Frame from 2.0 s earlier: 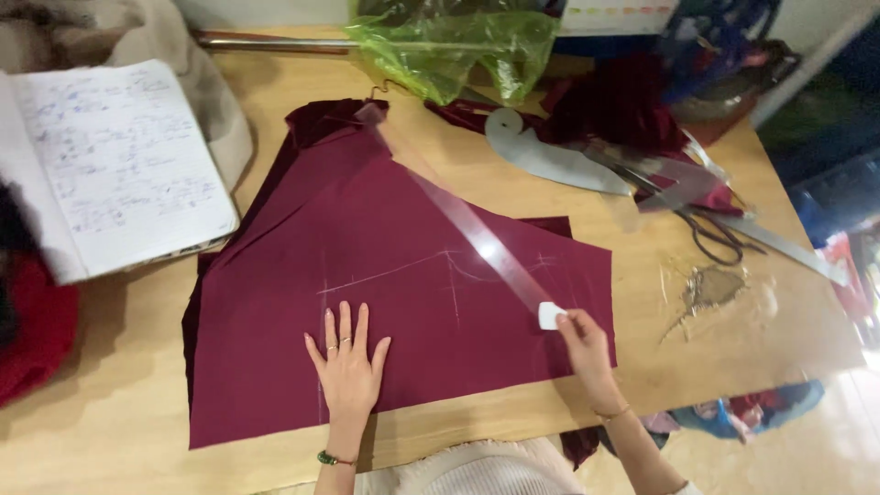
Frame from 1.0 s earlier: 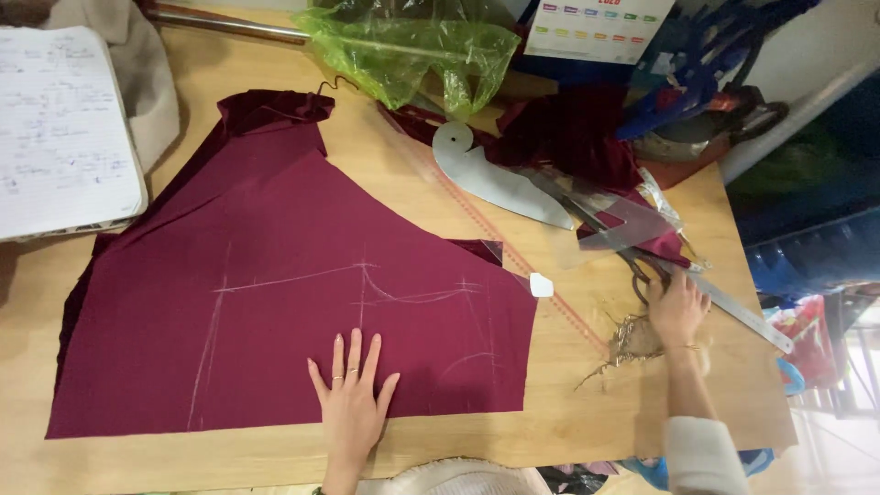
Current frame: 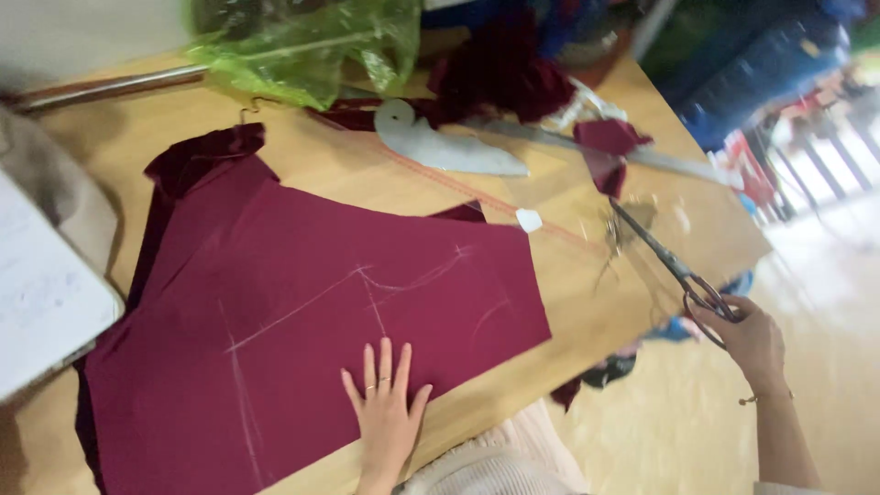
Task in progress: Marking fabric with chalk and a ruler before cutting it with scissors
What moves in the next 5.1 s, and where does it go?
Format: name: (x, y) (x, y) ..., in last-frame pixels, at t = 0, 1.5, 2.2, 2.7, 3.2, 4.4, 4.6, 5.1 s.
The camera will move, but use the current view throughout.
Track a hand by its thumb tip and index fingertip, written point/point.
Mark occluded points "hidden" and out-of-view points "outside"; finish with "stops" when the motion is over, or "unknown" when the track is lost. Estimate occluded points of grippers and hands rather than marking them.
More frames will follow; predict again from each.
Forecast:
chalk-marked burgundy fabric: (289, 316) (289, 316) (323, 279) (336, 278) (274, 303) (288, 291) (290, 290) (292, 282)
large tailor's scissors: (677, 268) (519, 491) outside (516, 491) (504, 483) (495, 482) (490, 475) (468, 473)
left hand: (431, 386)/(407, 346) (467, 384)/(463, 381) (451, 381)/(462, 365) (451, 382)/(461, 367) (459, 387)/(461, 379) (456, 375)/(460, 370) (456, 375)/(461, 360) (452, 369)/(448, 369)
right hand: (695, 308)/(712, 305) outside/(507, 469) outside/(501, 474) outside/(502, 470) outside/(499, 458) (493, 483)/(484, 451) (489, 475)/(480, 453) (471, 471)/outside

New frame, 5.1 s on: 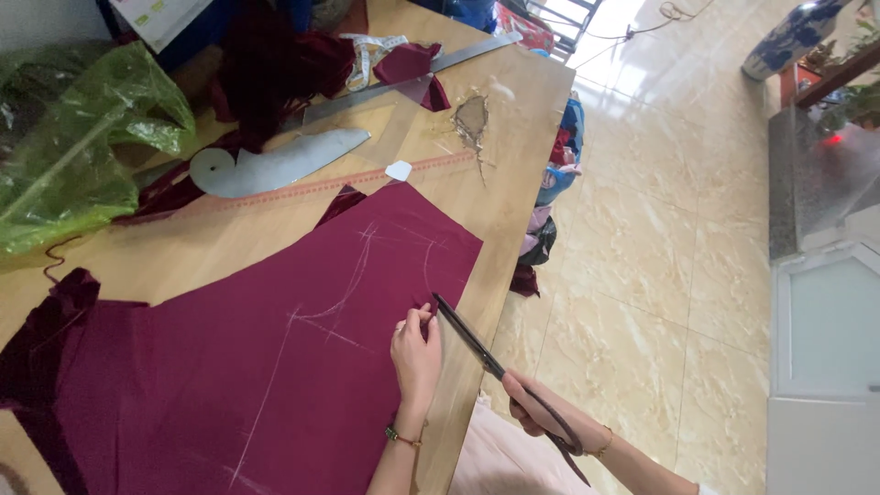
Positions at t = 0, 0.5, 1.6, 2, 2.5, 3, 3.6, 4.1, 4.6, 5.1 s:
chalk-marked burgundy fabric: (241, 368) (250, 360) (268, 344) (273, 344) (275, 341) (276, 341) (278, 341) (267, 350) (262, 365) (271, 373)
large tailor's scissors: (500, 374) (481, 377) (442, 352) (431, 336) (427, 324) (430, 317) (431, 313) (443, 315) (509, 277) (488, 200)
left hand: (432, 322)/(430, 325) (421, 317)/(419, 316) (411, 309)/(405, 312) (406, 309)/(400, 310) (399, 307)/(392, 303) (394, 309)/(388, 307) (398, 310)/(389, 307) (406, 313)/(397, 315) (422, 303)/(409, 286) (403, 260)/(361, 244)
right hand: (503, 373)/(521, 399) (481, 371)/(465, 393) (444, 347)/(434, 380) (431, 332)/(420, 361) (428, 320)/(412, 349) (430, 315)/(415, 341) (432, 309)/(421, 339) (445, 308)/(428, 337) (511, 273)/(520, 303) (497, 196)/(476, 220)

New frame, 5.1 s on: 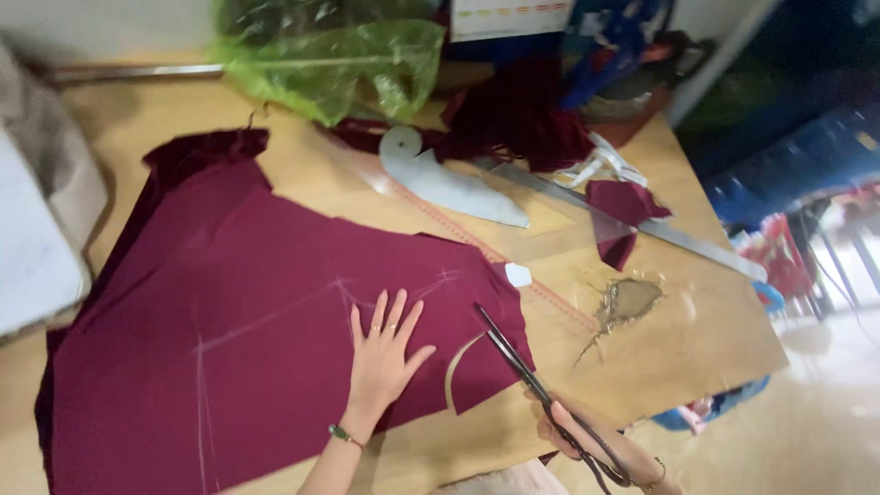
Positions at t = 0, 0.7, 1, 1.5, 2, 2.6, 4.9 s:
chalk-marked burgundy fabric: (268, 316) (272, 331) (272, 331) (272, 331) (272, 331) (272, 331) (229, 353)
large tailor's scissors: (543, 396) (548, 379) (544, 375) (538, 370) (523, 350) (514, 338) (302, 493)
left hand: (434, 348)/(420, 302) (516, 380)/(497, 338) (518, 372)/(486, 327) (518, 373)/(486, 327) (519, 376)/(487, 328) (515, 370)/(491, 330) (67, 461)/(37, 423)
right hand: (553, 406)/(516, 397) (562, 391)/(533, 389) (555, 384)/(530, 389) (545, 378)/(532, 397) (525, 352)/(523, 377) (515, 343)/(526, 369) outside/(312, 493)

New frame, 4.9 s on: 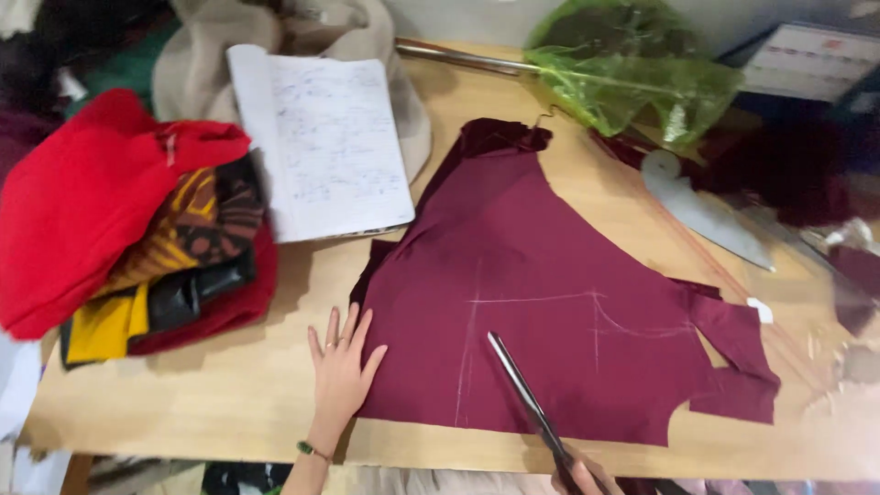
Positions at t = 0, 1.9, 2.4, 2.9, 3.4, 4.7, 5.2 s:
chalk-marked burgundy fabric: (529, 302) (557, 280) stops
large tailor's scissors: (553, 440) outside (533, 485) (534, 478) (533, 460) (525, 384) (529, 375)
left hand: (384, 347)/(369, 311) (504, 423)/(511, 408) (503, 419)/(510, 404) (500, 419)/(510, 402) (493, 410)/(495, 409) stops
right hand: (575, 471)/(559, 443) outside outside/(525, 478) outside/(525, 474) (529, 475)/(516, 470) (517, 384)/(520, 415) (521, 375)/(526, 408)

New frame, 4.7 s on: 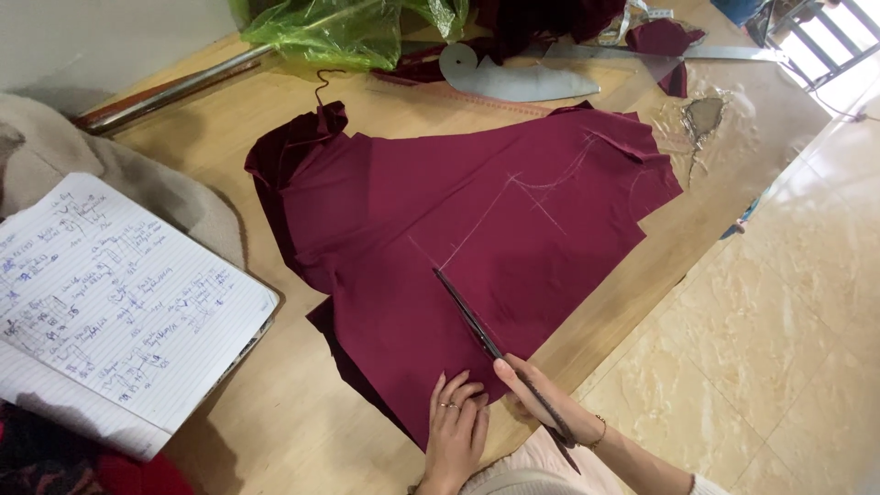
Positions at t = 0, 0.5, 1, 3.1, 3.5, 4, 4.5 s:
chalk-marked burgundy fabric: (447, 241) (447, 241) (447, 241) (458, 188) (470, 186) (482, 187) (482, 187)
large tailor's scissors: (498, 356) (495, 350) (575, 354) (729, 221) (743, 166) (707, 148) (692, 158)
left hand: (484, 406)/(487, 398) (485, 404)/(487, 399) (339, 355)/(317, 348) (539, 169)/(506, 148) (659, 218)/(631, 210) (645, 208)/(637, 204) (644, 207)/(639, 208)
right hand: (492, 363)/(513, 384) (489, 356)/(513, 378) (585, 362)/(571, 382) (761, 214)/(725, 225) (766, 161)/(727, 181) (731, 145)/(698, 164) (706, 159)/(713, 163)

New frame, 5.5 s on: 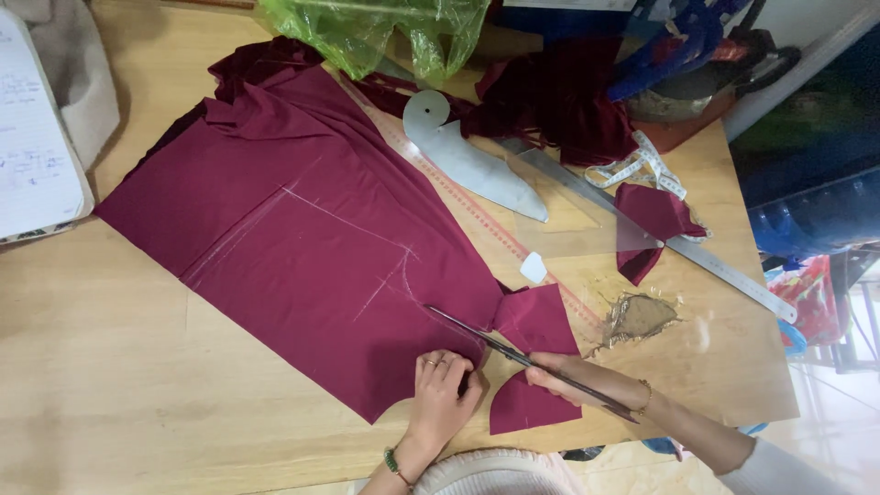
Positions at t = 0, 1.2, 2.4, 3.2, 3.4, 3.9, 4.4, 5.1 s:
chalk-marked burgundy fabric: (323, 241) (315, 241) (316, 222) (322, 219) (321, 219) (319, 218) (331, 230) (339, 249)
large tailor's scissors: (525, 362) (471, 381) (410, 365) (379, 344) (372, 332) (393, 335) (456, 337) (499, 279)
left hand: (471, 374)/(469, 372) (401, 384)/(395, 385) (296, 291)/(295, 292) (285, 269)/(281, 268) (283, 271)/(281, 269) (292, 268)/(282, 247) (398, 279)/(375, 229) (367, 250)/(335, 215)
right hand: (526, 371)/(538, 387) (470, 383)/(470, 411) (410, 363)/(400, 393) (381, 339)/(358, 366) (373, 327)/(350, 356) (399, 335)/(372, 357) (461, 336)/(424, 345) (510, 287)/(489, 281)

